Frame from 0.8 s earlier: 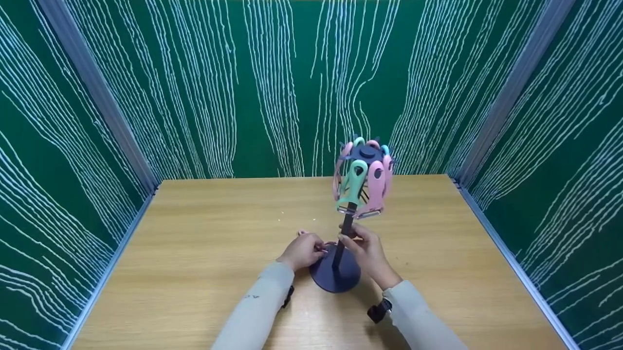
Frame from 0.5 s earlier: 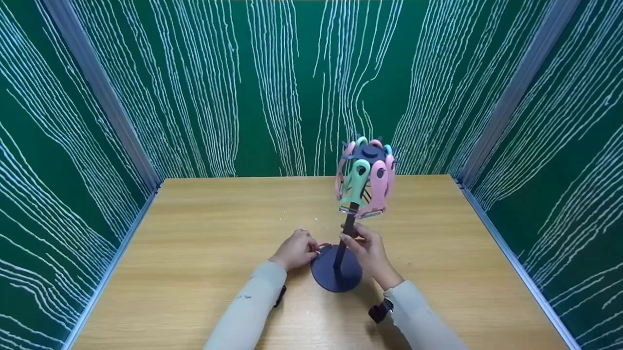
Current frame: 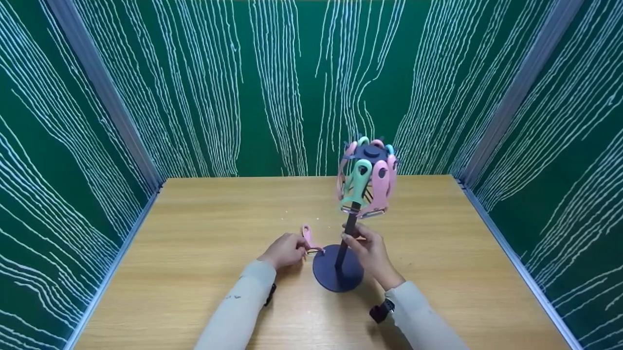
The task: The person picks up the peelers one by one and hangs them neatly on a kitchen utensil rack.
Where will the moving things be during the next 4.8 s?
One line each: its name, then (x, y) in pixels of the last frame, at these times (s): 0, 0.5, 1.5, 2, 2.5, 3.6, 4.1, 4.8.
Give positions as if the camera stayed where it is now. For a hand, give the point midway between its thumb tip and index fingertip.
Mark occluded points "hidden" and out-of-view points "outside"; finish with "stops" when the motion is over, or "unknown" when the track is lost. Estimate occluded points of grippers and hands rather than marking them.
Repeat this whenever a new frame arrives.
pink peeler: (309, 241) (299, 244) (300, 241) (299, 242) (299, 247) (294, 234) (294, 224) (294, 203)
left hand: (319, 249) (304, 249) (311, 243) (311, 246) (308, 248) (310, 236) (311, 224) (313, 202)

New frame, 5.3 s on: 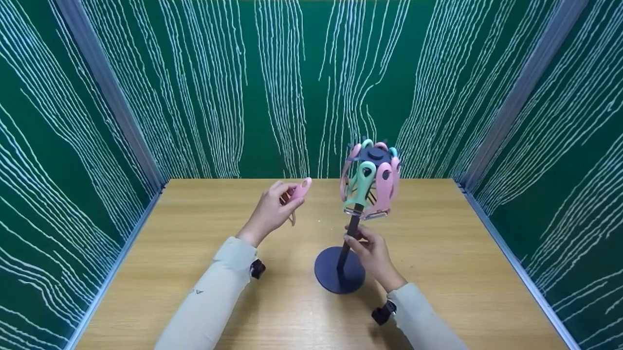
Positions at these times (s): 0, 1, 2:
pink peeler: (298, 193) (310, 174) (341, 171)
left hand: (316, 192) (328, 173) (356, 170)

